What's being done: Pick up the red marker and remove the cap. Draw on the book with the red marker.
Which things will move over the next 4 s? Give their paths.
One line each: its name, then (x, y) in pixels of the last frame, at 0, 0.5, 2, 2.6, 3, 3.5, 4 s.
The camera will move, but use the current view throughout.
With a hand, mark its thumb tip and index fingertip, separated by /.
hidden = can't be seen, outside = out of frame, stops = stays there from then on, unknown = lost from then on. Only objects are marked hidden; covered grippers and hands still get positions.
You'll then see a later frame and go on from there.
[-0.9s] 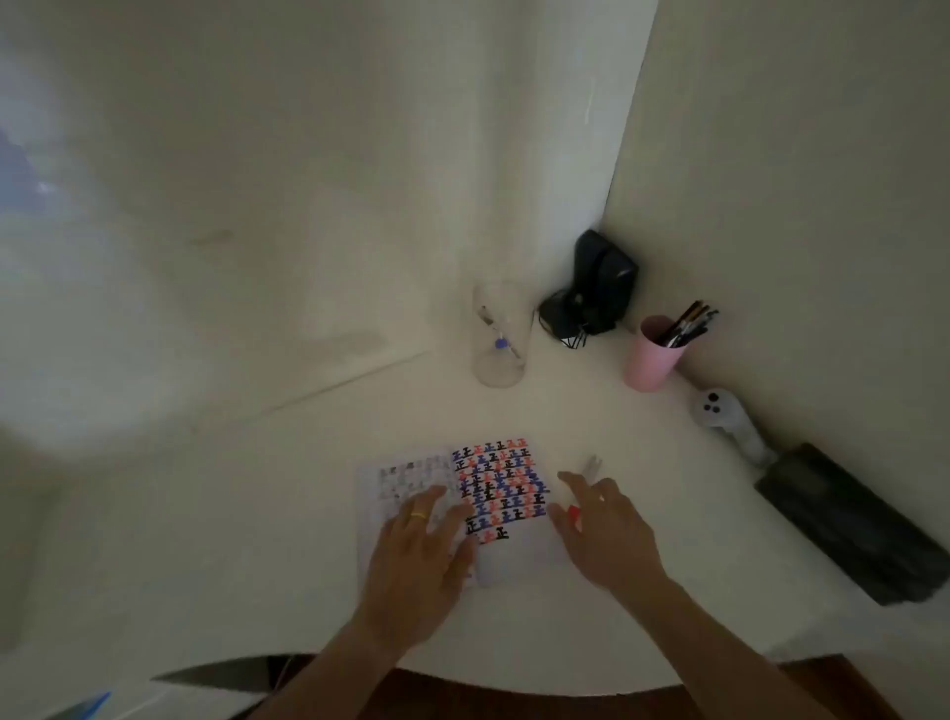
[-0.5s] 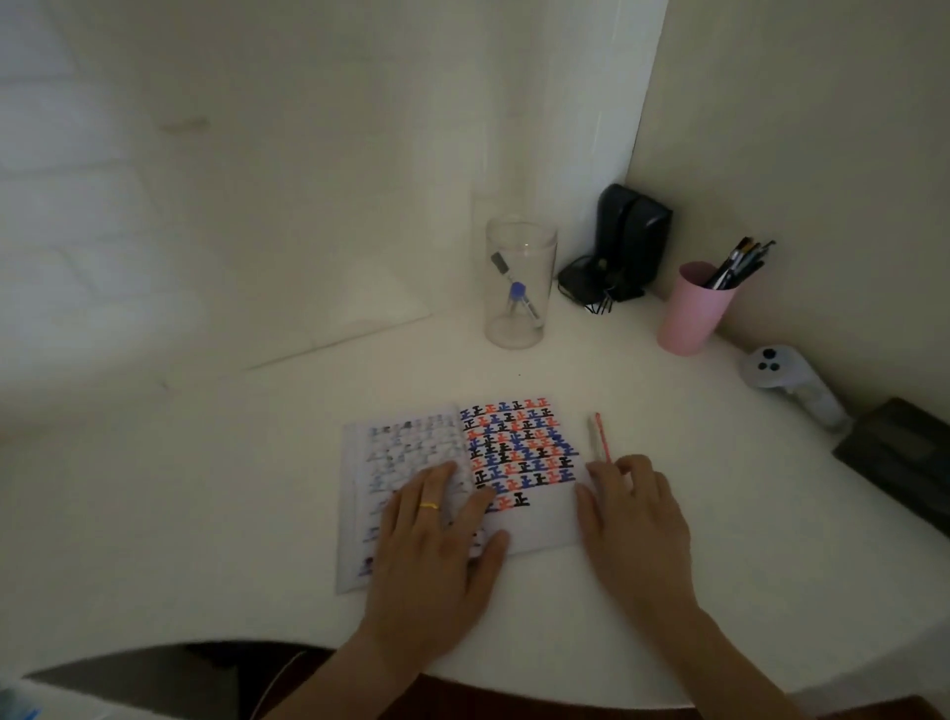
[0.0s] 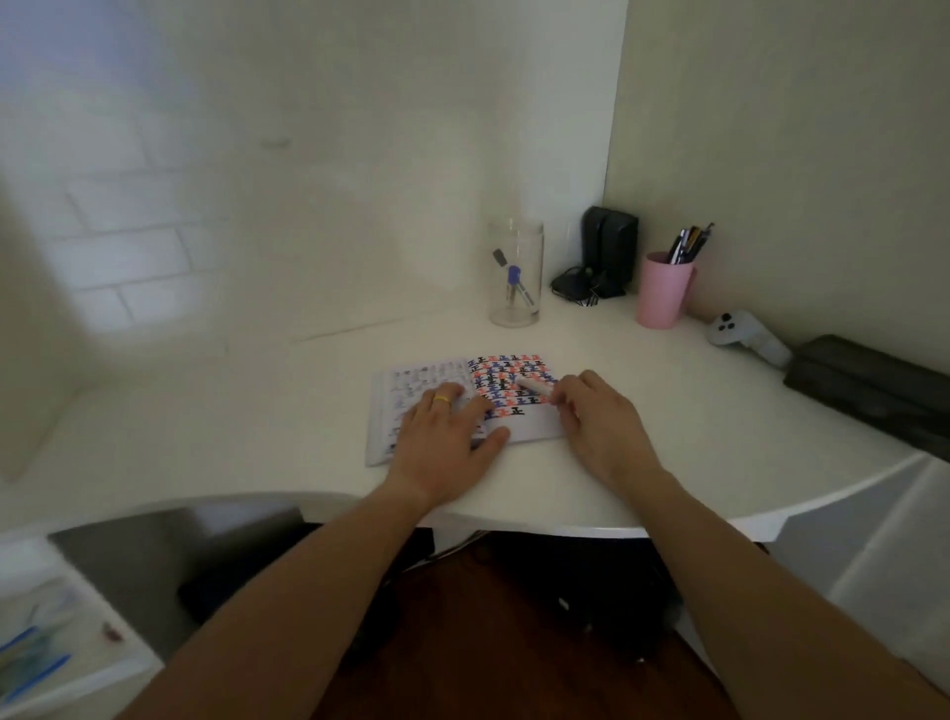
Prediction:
red marker with white barrel: (540, 387) (543, 381) (520, 319) (515, 320) (568, 318) (575, 356) (572, 378)
red marker cap: hidden hidden (487, 341) (485, 341) (451, 324) (478, 378) (484, 390)
left hand: (501, 430)/(486, 412) (497, 398)/(488, 406) (487, 347)/(480, 357) (478, 337)/(470, 355) (448, 313)/(439, 351) (482, 372)/(486, 374) (487, 388)/(491, 386)
right hand: (566, 409)/(559, 403) (548, 384)/(554, 375) (505, 316)/(496, 337) (504, 315)/(500, 341) (554, 306)/(543, 315) (544, 361)/(543, 363) (540, 387)/(539, 388)

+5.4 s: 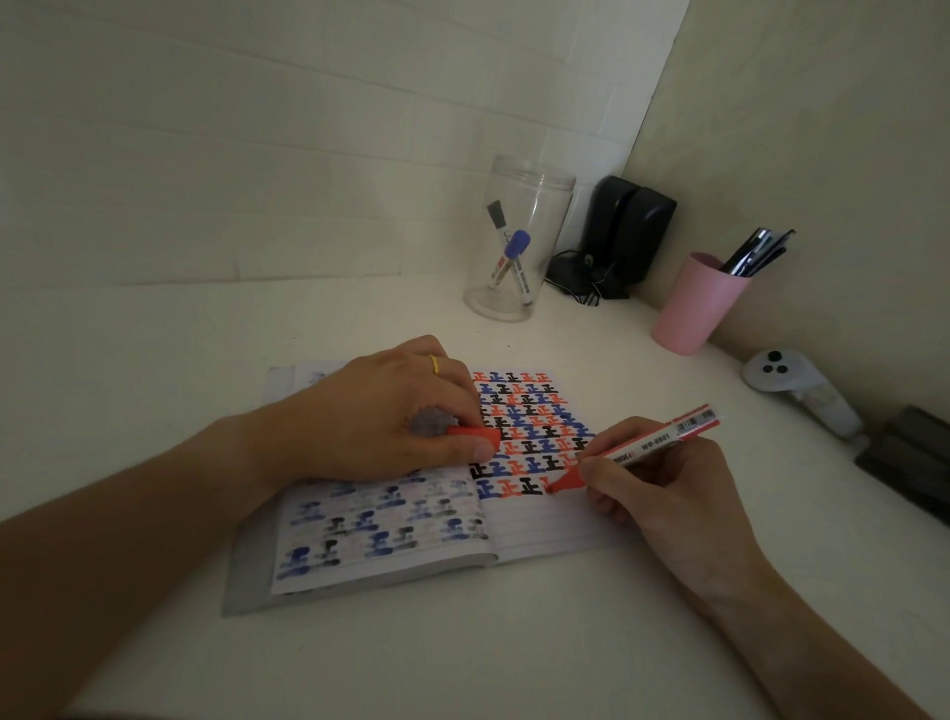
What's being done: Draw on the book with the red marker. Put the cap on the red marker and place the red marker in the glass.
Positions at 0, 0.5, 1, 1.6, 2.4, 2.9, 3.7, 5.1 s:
red marker with white barrel: (638, 448) (645, 443) (635, 321) (582, 329) (541, 334) (536, 344) (480, 388) (522, 244)
red marker cap: (475, 436) (476, 437) (471, 417) (447, 314) (462, 322) (464, 321) (505, 315) (520, 195)
left hand: (496, 446)/(489, 435) (498, 446)/(491, 435) (495, 429)/(491, 414) (434, 322)/(457, 301) (448, 338)/(457, 312) (440, 319)/(452, 326) (455, 322)/(461, 263) (426, 338)/(422, 301)
right hand: (582, 462)/(580, 466) (591, 461)/(588, 467) (581, 325)/(578, 329) (564, 314)/(564, 298) (532, 334)/(515, 326) (527, 346)/(511, 327) (488, 373)/(509, 292) (546, 262)/(541, 251)

